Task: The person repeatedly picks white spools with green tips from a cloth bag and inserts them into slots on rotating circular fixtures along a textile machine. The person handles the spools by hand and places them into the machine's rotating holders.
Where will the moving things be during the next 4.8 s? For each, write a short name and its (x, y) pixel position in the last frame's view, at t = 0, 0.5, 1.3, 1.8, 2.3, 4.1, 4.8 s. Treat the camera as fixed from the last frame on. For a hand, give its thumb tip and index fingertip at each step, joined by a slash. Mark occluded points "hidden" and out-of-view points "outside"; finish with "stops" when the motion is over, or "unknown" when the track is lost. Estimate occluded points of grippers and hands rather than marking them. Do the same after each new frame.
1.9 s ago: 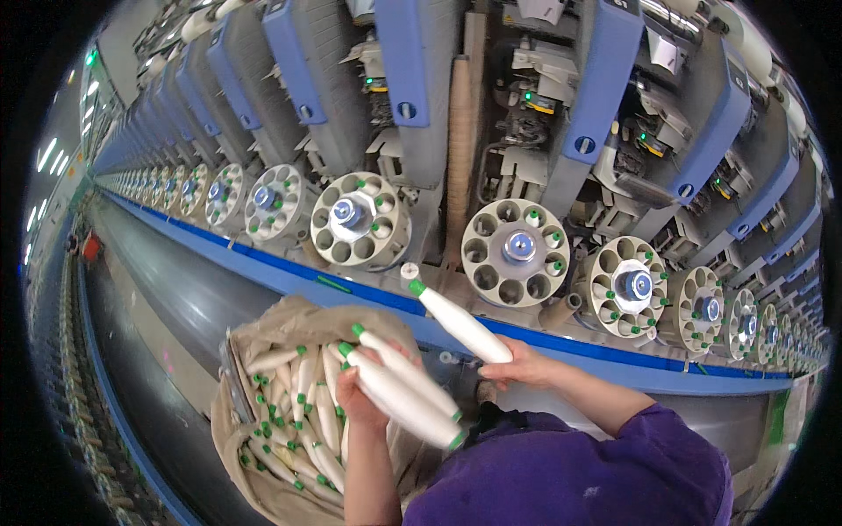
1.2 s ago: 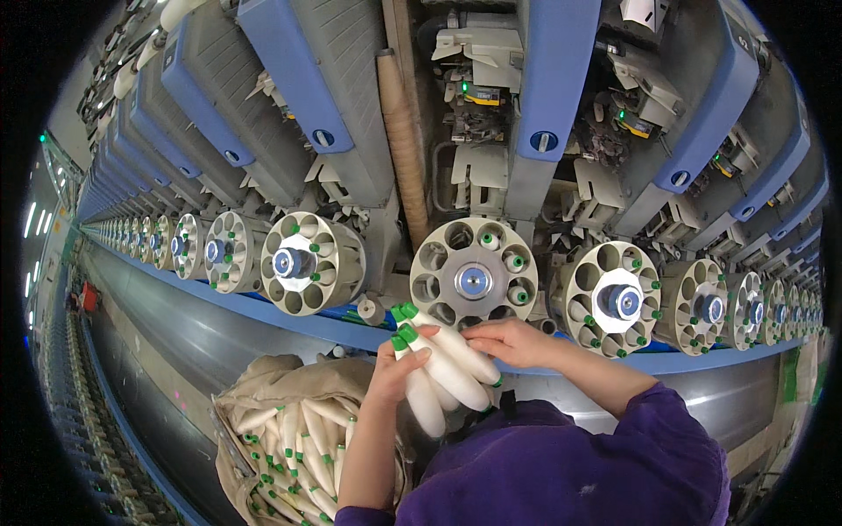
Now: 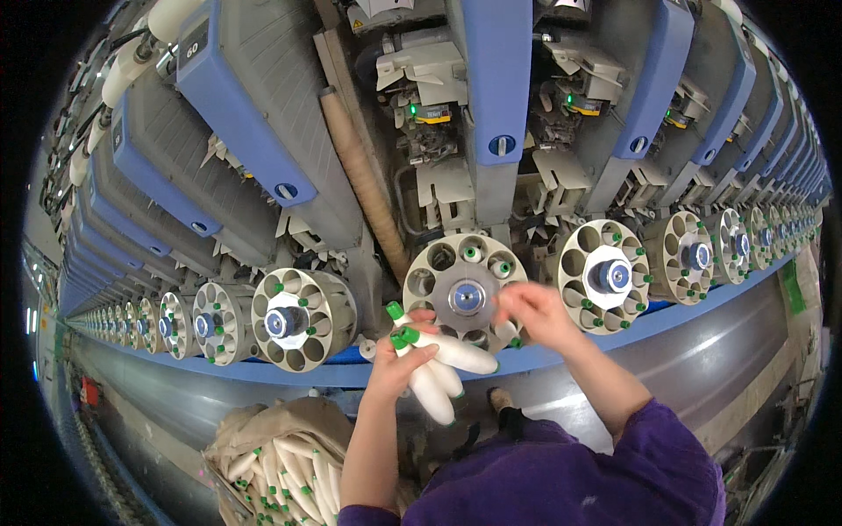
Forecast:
bunch of white green-tipped spools: (434, 363) (432, 364) (415, 371) (409, 375) (404, 370) (462, 320) (462, 320)
left hand: (431, 351)/(432, 334) (436, 351)/(430, 333) (365, 349)/(379, 323) (366, 364)/(377, 324) (361, 339)/(354, 315) (449, 366)/(447, 351) (376, 323)/(363, 316)
right hand: (502, 299)/(493, 304) (448, 345)/(440, 334) (464, 312)/(461, 323) (416, 371)/(404, 355) (418, 346)/(411, 347) (497, 301)/(502, 290) (482, 268)/(485, 268)

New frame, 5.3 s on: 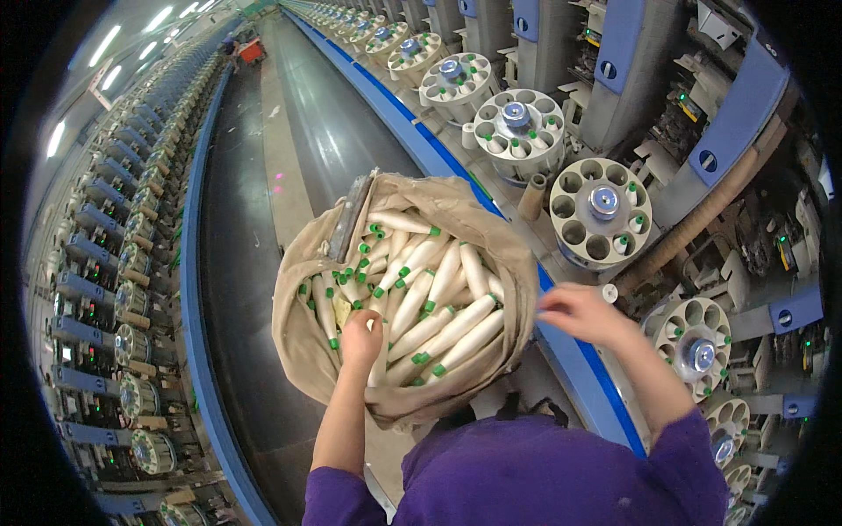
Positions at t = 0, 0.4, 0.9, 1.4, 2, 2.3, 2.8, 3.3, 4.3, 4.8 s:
bunch of white green-tipped spools: hidden (420, 260) (376, 304) (317, 287) (390, 327) (479, 261) (576, 233) (611, 212) (537, 182) (560, 180)
white green-tipped spool: hidden hidden (457, 342) (461, 280) (500, 269) (512, 266) (583, 245) hidden hidden hidden
left hand: (378, 317)/(376, 314) (420, 277)/(410, 263) (386, 285)/(378, 278) (308, 267)/(312, 259) (382, 258)/(408, 263) (472, 232)/(491, 227) (558, 227)/(570, 217) (594, 246)/(612, 239) (532, 149)/(539, 145) (550, 159)/(557, 142)
right hand: (551, 317)/(551, 305) (470, 346)/(478, 316) (487, 354)/(483, 328) (453, 319)/(460, 302) (491, 313)/(522, 291) (525, 310)/(527, 284) (594, 251)/(587, 239) (624, 252)/(618, 261) (565, 198)/(564, 199) (566, 189)/(567, 180)

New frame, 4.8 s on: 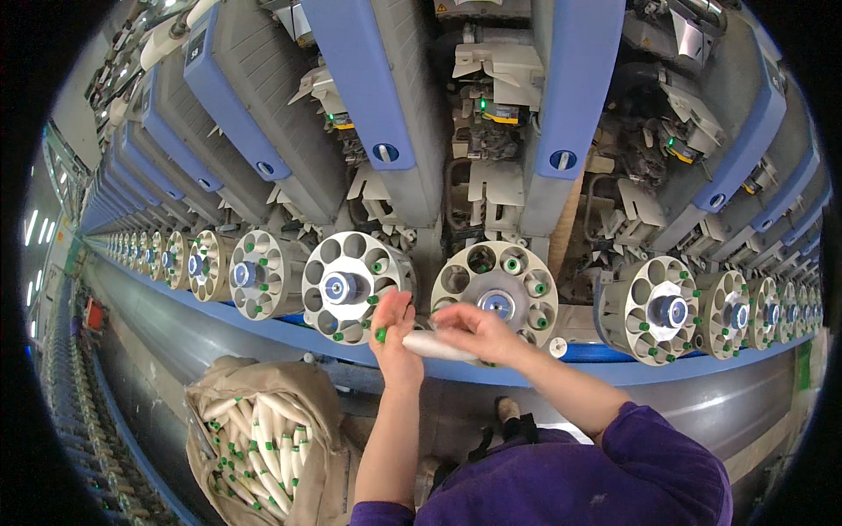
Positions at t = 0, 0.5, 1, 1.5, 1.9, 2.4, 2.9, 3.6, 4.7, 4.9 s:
bunch of white green-tipped spools: (432, 345) (427, 326) (469, 343) (458, 352) (458, 352) (458, 352) (458, 352) (458, 352) hidden hidden
white green-tipped spool: hidden hidden (486, 359) (474, 398) (478, 395) (476, 370) (476, 370) hidden hidden hidden
bunch of white green-tipped spools: hidden hidden hidden hidden hidden hidden hidden (250, 437) (228, 507) (221, 489)
white green-tipped spool: hidden hidden hidden hidden hidden hidden hidden (286, 406) (282, 396) (245, 390)
left hand: (402, 323)/(392, 291) (412, 310)/(406, 295) (504, 369)/(501, 354) (507, 440)/(508, 430) (520, 434)/(524, 424) (506, 406)/(506, 385) (431, 410)/(426, 394) (249, 458)/(241, 451) (236, 489)/(234, 477) (194, 469)/(198, 458)
right hand: (442, 336)/(434, 321) (442, 326)/(443, 335) (496, 308)/(500, 292) (513, 366)/(514, 381) (511, 380)/(521, 375) (517, 335)/(529, 291) (490, 308)/(494, 285) (287, 404)/(279, 397) (300, 409)/(301, 389) (258, 428)/(271, 411)

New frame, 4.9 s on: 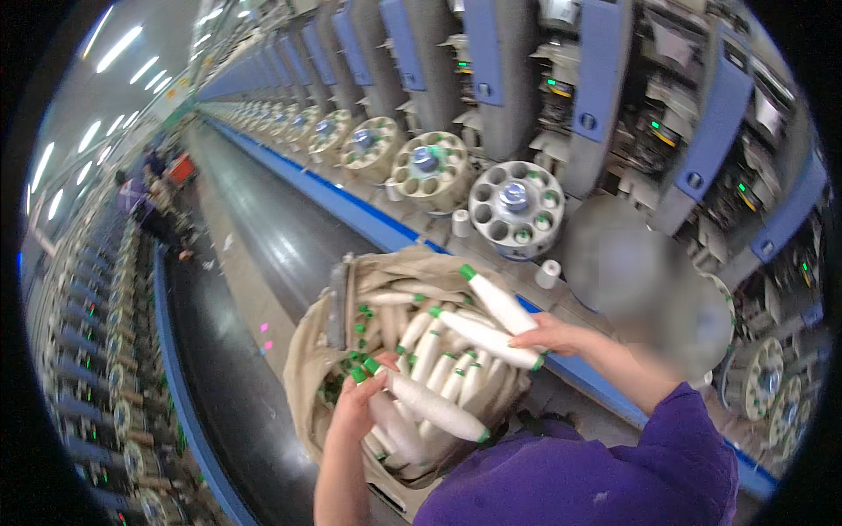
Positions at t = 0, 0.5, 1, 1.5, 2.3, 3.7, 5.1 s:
bunch of white green-tipped spools: (414, 410) (483, 345) (573, 280) (574, 241) (574, 265) (574, 292) (575, 266)
white green-tipped spool: (500, 302) (572, 299) (591, 267) (584, 222) hidden hidden hidden
left hand: (383, 377)/(391, 363) (441, 289)/(461, 288) (559, 252)/(563, 245) (572, 226)/(570, 213) (558, 218)/(567, 218) (536, 217)/(556, 223) (555, 216)/(553, 206)
right hand: (514, 345)/(506, 334) (583, 309)/(566, 317) (601, 261)/(582, 280) (601, 238)/(598, 241) (628, 241)/(623, 248) (580, 285)/(587, 276) (581, 270)/(574, 254)

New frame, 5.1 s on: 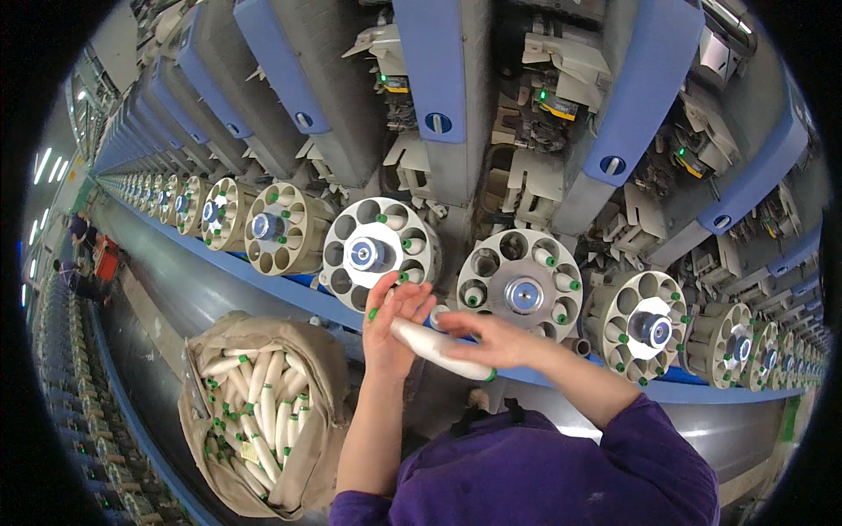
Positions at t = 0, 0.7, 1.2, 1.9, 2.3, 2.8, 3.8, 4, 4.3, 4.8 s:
cloth bag of white spools: (263, 414) (263, 414) (263, 414) (247, 415) (199, 361) stops
bunch of white green-tipped spools: (437, 347) (464, 352) (491, 263) hidden hidden hidden hidden hidden hidden hidden
bunch of white green-tipped spools: hidden hidden hidden hidden (205, 415) (183, 398) (268, 325) (284, 316) (285, 290) (304, 273)
white green-tipped spool: hidden hidden hidden hidden (307, 429) (295, 385) (294, 311) (303, 305) (302, 276) hidden
left hand: (390, 297)/(392, 272) (423, 352)/(419, 353) (376, 328)/(394, 356) (180, 415)/(180, 408) (222, 427)/(218, 405) (198, 391)/(188, 382) (246, 307)/(263, 288) (265, 293)/(283, 279) (278, 272)/(289, 257) (303, 238)/(310, 223)
right hand: (446, 350)/(440, 318) (475, 358)/(455, 356) (483, 269)/(481, 246) (292, 402)/(292, 396) (301, 431)/(296, 412) (295, 386)/(322, 365) (309, 311)/(305, 294) (315, 296)/(313, 291) (313, 273)/(310, 272) (331, 275)/(329, 282)

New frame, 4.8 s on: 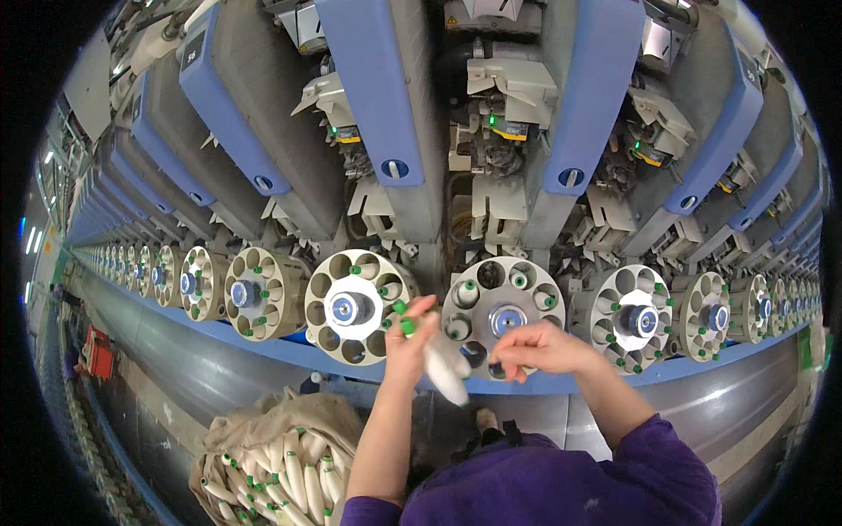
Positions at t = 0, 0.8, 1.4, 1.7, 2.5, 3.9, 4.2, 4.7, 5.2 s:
bunch of white green-tipped spools: (439, 358) (463, 395) (457, 364) (484, 366) (470, 355) stops
white green-tipped spool: hidden hidden hidden hidden (471, 356) (481, 381) (489, 388) (474, 357) (474, 357)
left hand: (431, 319)/(426, 297) (419, 364)/(422, 338) (422, 351)/(419, 333) (456, 355)/(457, 337) (461, 340)/(458, 324) (501, 421)/(492, 416) (518, 432)/(510, 426) (484, 393)/(468, 385) (459, 421)/(449, 411)
right hand: (504, 355)/(495, 363) (463, 361)/(461, 358) (460, 368)/(453, 356) (482, 348)/(476, 353) (494, 322)/(495, 326) (534, 311)/(541, 330) (477, 353)/(492, 365) (538, 318)/(541, 328) (523, 301)/(526, 297)

